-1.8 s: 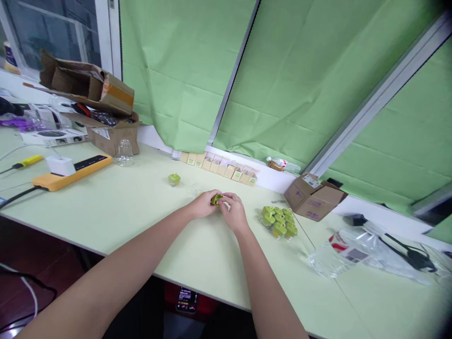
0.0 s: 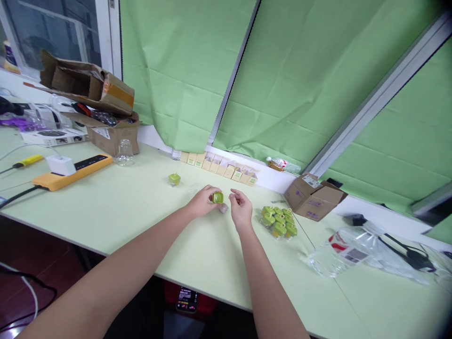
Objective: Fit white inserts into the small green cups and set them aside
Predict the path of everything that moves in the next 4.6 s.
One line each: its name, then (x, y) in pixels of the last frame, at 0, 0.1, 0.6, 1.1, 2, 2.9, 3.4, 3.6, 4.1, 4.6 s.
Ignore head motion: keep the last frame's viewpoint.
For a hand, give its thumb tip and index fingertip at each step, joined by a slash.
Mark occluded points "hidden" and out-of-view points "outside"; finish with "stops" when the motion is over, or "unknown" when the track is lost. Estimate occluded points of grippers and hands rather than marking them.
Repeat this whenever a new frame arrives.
small green cup: (218, 198) (218, 198) (219, 201) (219, 202) (218, 201) (224, 198) stops
left hand: (220, 206)/(222, 194) (220, 206)/(223, 194) (217, 204)/(227, 196) (215, 205)/(228, 200) (218, 204)/(226, 198) (228, 207)/(231, 193) (225, 197)/(224, 199) stops
right hand: (231, 194)/(230, 191) (230, 194)/(230, 193) (223, 199)/(220, 200) (222, 200)/(219, 206) (222, 200)/(217, 200) (226, 197)/(225, 197) (226, 196)/(225, 196) (224, 196)/(225, 197) (223, 196)/(224, 197) (223, 196)/(224, 193)

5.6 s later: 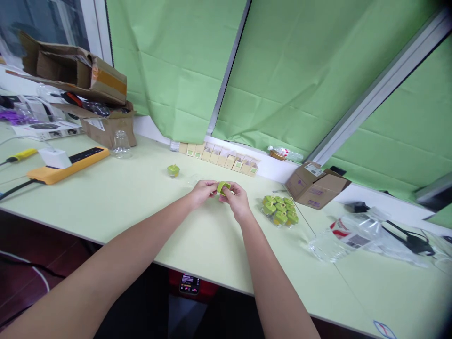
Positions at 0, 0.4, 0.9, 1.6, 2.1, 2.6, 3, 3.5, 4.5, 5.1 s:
small green cup: (223, 187) (224, 188) (224, 188) (217, 179) (216, 180) stops
small white insert: hidden hidden hidden (223, 199) (226, 192) (222, 194) (221, 195) (225, 192) (235, 187) (226, 185)
left hand: (223, 184)/(222, 189) (222, 185)/(223, 189) (223, 185)/(224, 188) (215, 178)/(215, 180) (215, 177)/(214, 182) (215, 178)/(214, 183) stops
right hand: (222, 186)/(223, 185) (222, 187)/(223, 186) (223, 188)/(223, 186) (226, 189)/(227, 187) (223, 193)/(225, 187) (219, 195)/(219, 192) (218, 197)/(218, 193) (222, 193)/(224, 190) (231, 186)/(234, 185) (227, 185)/(229, 182)

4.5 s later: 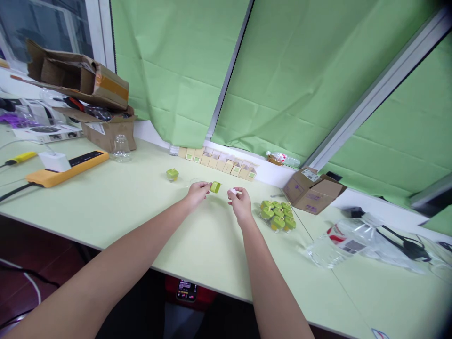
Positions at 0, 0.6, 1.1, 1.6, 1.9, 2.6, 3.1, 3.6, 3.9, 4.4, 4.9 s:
small white insert: (233, 192) (225, 189) (221, 191) (222, 188) (221, 188) (221, 187) (219, 188) (216, 186) (219, 191) hidden hidden
left hand: (213, 183)/(213, 188) (216, 182)/(216, 187) (215, 184)/(215, 188) (215, 180)/(218, 185) (217, 182)/(220, 186) (217, 183)/(221, 187) (216, 182)/(218, 184) (214, 178)/(219, 183) (218, 182)/(221, 187) (224, 198)/(222, 190) (224, 204)/(225, 194)
right hand: (229, 191)/(233, 190) (225, 189)/(227, 186) (219, 193)/(222, 187) (220, 190)/(223, 187) (219, 189)/(222, 187) (219, 189)/(227, 186) (227, 188)/(229, 187) (221, 191)/(224, 189) (222, 193)/(223, 191) (221, 190)/(219, 195) (219, 192)/(222, 193)

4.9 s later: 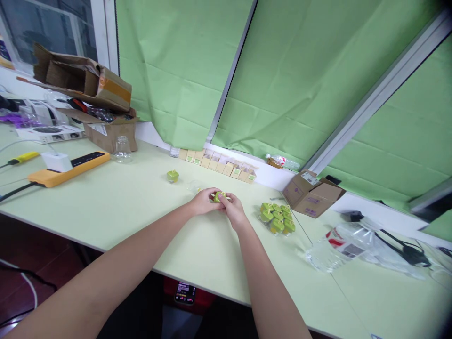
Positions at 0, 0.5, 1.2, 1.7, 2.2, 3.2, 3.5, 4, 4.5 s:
small green cup: (219, 197) (222, 196) (235, 197) (231, 195) (229, 196) (232, 194) (231, 194) (227, 195) (221, 199)
small clear plastic cup: (198, 187) (198, 187) (197, 186) (219, 203) (219, 205) stops
left hand: (224, 206)/(225, 196) (226, 203)/(225, 195) (201, 187)/(197, 177) (221, 210)/(222, 196) (221, 214)/(223, 200) (221, 212)/(222, 204) (221, 213)/(217, 209) (221, 214)/(221, 201) (220, 217)/(218, 206)
right hand: (219, 194)/(222, 195) (222, 193)/(225, 194) (238, 192)/(236, 191) (236, 189)/(231, 190) (234, 190)/(229, 190) (237, 189)/(238, 193) (235, 191)/(239, 194) (231, 189)/(231, 192) (223, 193)/(222, 196)

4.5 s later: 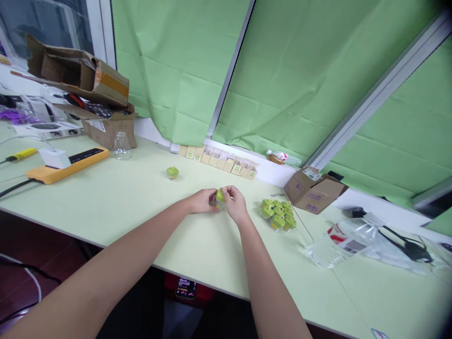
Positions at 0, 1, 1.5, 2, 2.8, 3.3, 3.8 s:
small green cup: (221, 195) (199, 181) (181, 175) stops
small clear plastic cup: (220, 202) (198, 186) (181, 179) stops
small green cup: hidden hidden hidden hidden (217, 198) (231, 199) (223, 199)
small clear plastic cup: hidden hidden hidden hidden (214, 200) (205, 185) (203, 184)
left hand: (220, 213)/(219, 202) (202, 186)/(201, 183) (205, 182)/(207, 174) (214, 199)/(217, 197) (221, 209)/(219, 202) (209, 190)/(214, 177) (215, 203)/(229, 195)
right hand: (224, 189)/(222, 192) (252, 194)/(260, 189) (263, 206)/(263, 203) (260, 205)/(257, 201) (219, 197)/(220, 197) (229, 190)/(230, 192) (217, 199)/(218, 198)

